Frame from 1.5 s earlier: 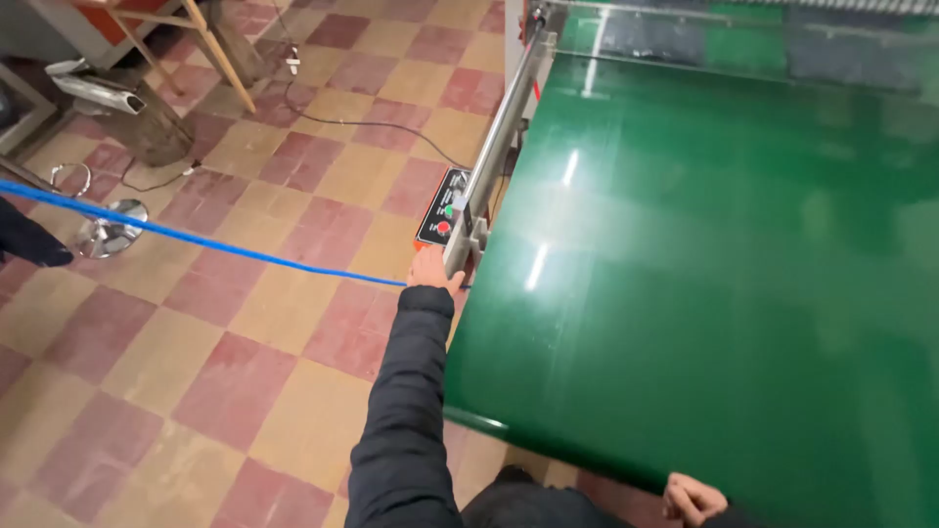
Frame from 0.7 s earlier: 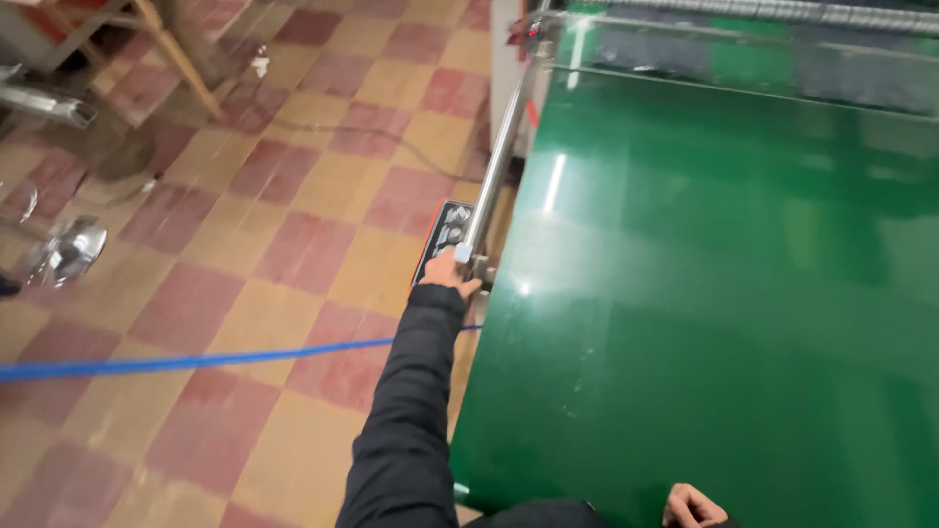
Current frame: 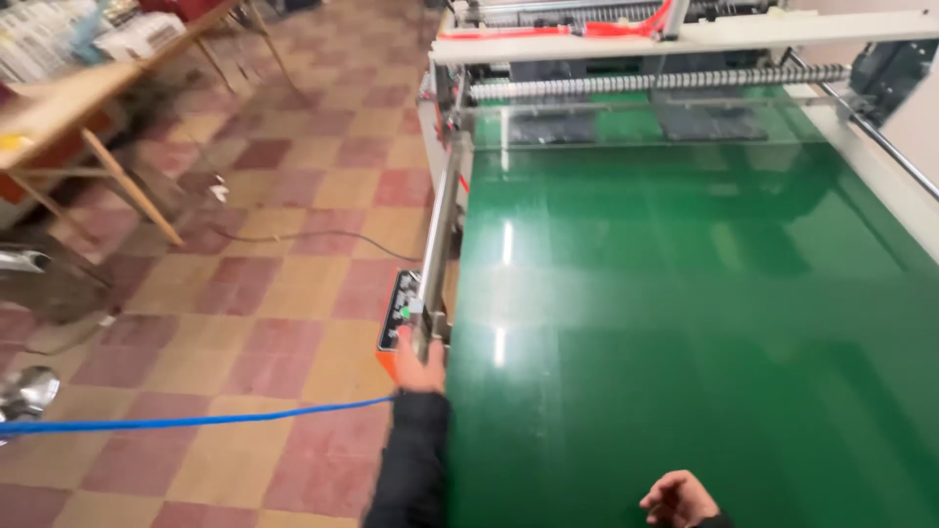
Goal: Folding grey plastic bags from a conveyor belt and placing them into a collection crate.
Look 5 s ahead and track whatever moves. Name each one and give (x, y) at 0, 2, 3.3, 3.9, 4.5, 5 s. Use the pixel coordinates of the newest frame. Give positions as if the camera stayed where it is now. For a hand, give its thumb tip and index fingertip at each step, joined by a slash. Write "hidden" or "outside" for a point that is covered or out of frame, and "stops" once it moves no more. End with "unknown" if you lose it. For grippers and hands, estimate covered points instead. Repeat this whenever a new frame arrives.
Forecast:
grey plastic bag: (707, 116) (707, 116) (707, 116) (707, 116) (858, 452) outside
left hand: (439, 343)/(431, 330) (740, 473)/(752, 464) outside outside outside/(663, 526) outside

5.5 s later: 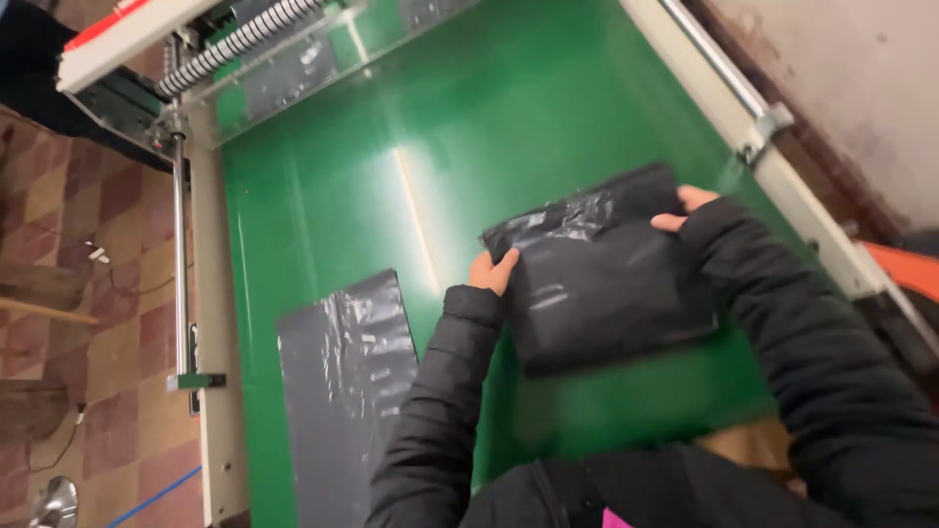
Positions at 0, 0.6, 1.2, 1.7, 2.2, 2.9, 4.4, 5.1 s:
grey plastic bag: (605, 276) (604, 278) (603, 313) (577, 326) (618, 325) (643, 344) stops
grey plastic bag: (349, 403) (349, 403) (349, 403) (349, 403) (349, 403) (349, 403) (382, 371) (373, 426)
left hand: (514, 255)/(517, 255) (524, 260)/(555, 257) (556, 313)/(523, 283) (556, 386)/(533, 348) (568, 305)/(575, 321) outside (330, 372)/(336, 359) (317, 496)/(304, 478)
right hand: (656, 223)/(657, 203) (627, 211)/(622, 200) (644, 327)/(644, 304) (603, 310)/(609, 270) (643, 350)/(636, 337) outside/(554, 508) (386, 308)/(384, 295) (399, 459)/(379, 438)

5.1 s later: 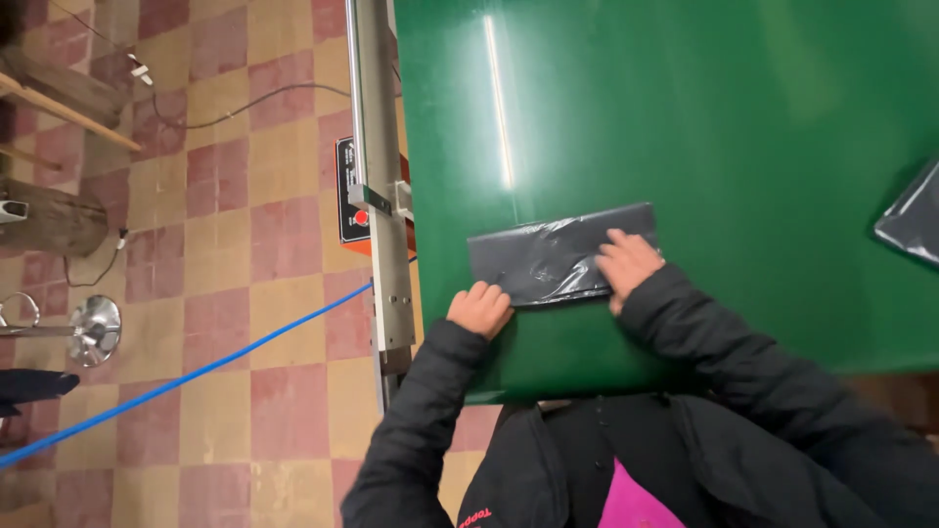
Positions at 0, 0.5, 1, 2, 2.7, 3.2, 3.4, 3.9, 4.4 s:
grey plastic bag: (916, 216) (916, 216) (916, 216) (885, 201) outside hidden hidden hidden hidden
grey plastic bag: (562, 258) (596, 255) (752, 254) (915, 200) outside hidden hidden hidden hidden
left hand: (511, 313)/(501, 293) (567, 228)/(554, 246) (728, 242)/(714, 231) (891, 184)/(902, 168) outside outside (932, 394)/(877, 389) (692, 395)/(666, 407) (780, 391)/(802, 360)
right hand: (615, 289)/(600, 263) (620, 279)/(608, 269) (766, 259)/(801, 244) outside outside outside outside (877, 311)/(884, 318) (932, 345)/(888, 338)

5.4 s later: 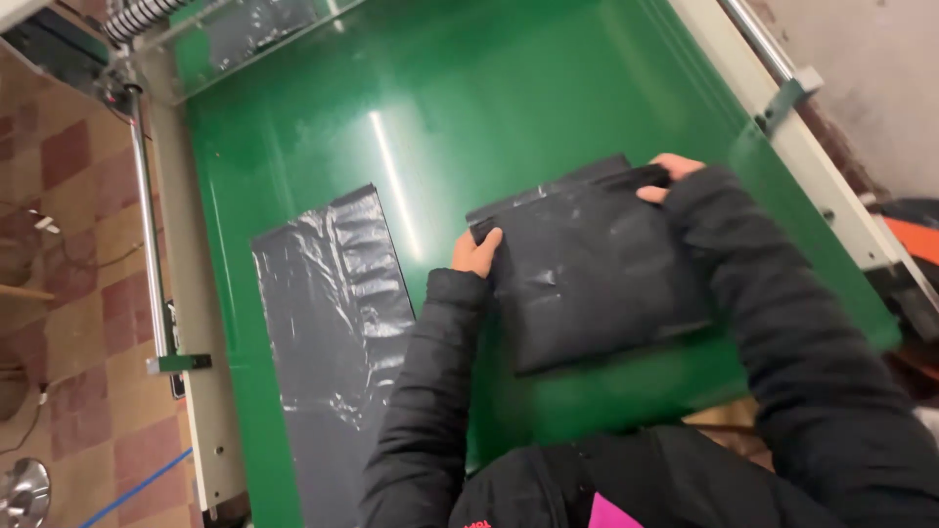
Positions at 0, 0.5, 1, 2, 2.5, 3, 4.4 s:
grey plastic bag: (594, 268) (589, 247) (574, 275) (562, 326) (601, 361) (598, 329) (598, 329)
grey plastic bag: (340, 352) (340, 352) (340, 352) (340, 352) (340, 352) (354, 359) (425, 331)
left hand: (501, 234)/(502, 229) (491, 216)/(481, 214) (452, 273)/(510, 262) (517, 375)/(506, 360) (567, 356)/(568, 350) outside/(399, 513) (274, 295)/(265, 293)
right hand: (643, 196)/(647, 176) (596, 189)/(598, 160) (651, 273)/(643, 263) (557, 349)/(539, 303) (630, 368)/(623, 370) outside/(466, 504) (370, 257)/(373, 245)

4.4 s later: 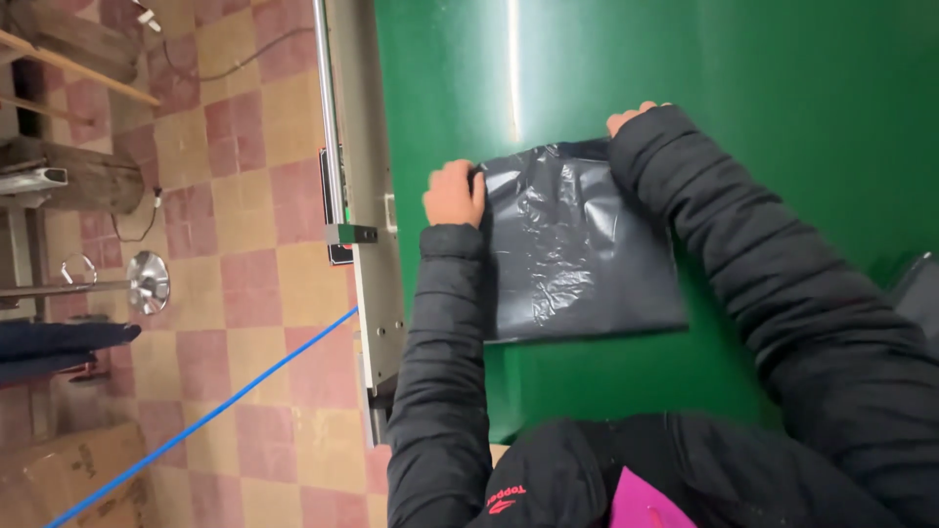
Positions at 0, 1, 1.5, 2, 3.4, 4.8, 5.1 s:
grey plastic bag: (918, 293) (918, 293) (918, 293) (918, 293) outside hidden hidden
grey plastic bag: (580, 242) (566, 265) (597, 256) (691, 263) outside hidden hidden
left hand: (486, 179)/(474, 173) (500, 366)/(496, 357) (561, 276)/(544, 273) (726, 333)/(722, 299) outside (574, 522)/(572, 498) (568, 516)/(558, 482)
right hand: (614, 156)/(620, 140) (539, 366)/(521, 329) (610, 308)/(602, 300) (786, 324)/(843, 304) outside (466, 495)/(460, 477) (648, 343)/(646, 325)

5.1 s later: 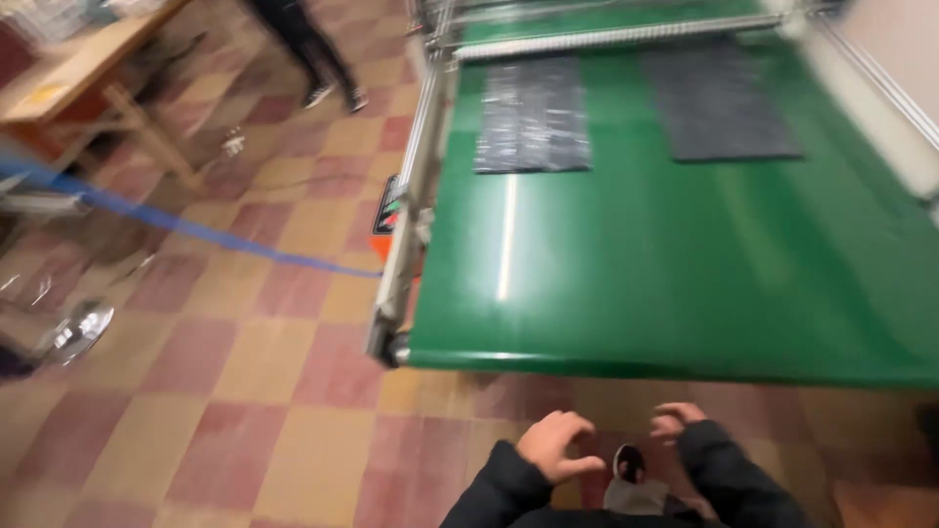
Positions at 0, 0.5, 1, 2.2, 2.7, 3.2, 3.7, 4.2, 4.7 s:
grey plastic bag: (719, 100) (719, 100) (870, 320) (814, 256) (821, 270) (838, 280) (827, 313) (850, 339) (850, 339)
grey plastic bag: (533, 114) (533, 114) (533, 114) (533, 114) (533, 114) (533, 114) (533, 114) (533, 114) (593, 278)
left hand: (601, 463)/(591, 434) (597, 361)/(583, 335) (688, 382)/(688, 325) (742, 206)/(723, 195) (692, 246)/(727, 264) (795, 310)/(790, 263) (799, 346)/(791, 347) (777, 316)/(753, 302) (529, 407)/(526, 374)
right hand: (656, 420)/(654, 406) (806, 381)/(799, 383) (851, 431)/(869, 415) (817, 232)/(826, 212) (888, 300)/(890, 286) (780, 293)/(790, 255) (773, 384)/(758, 350) (857, 389)/(878, 377) (634, 419)/(613, 394)

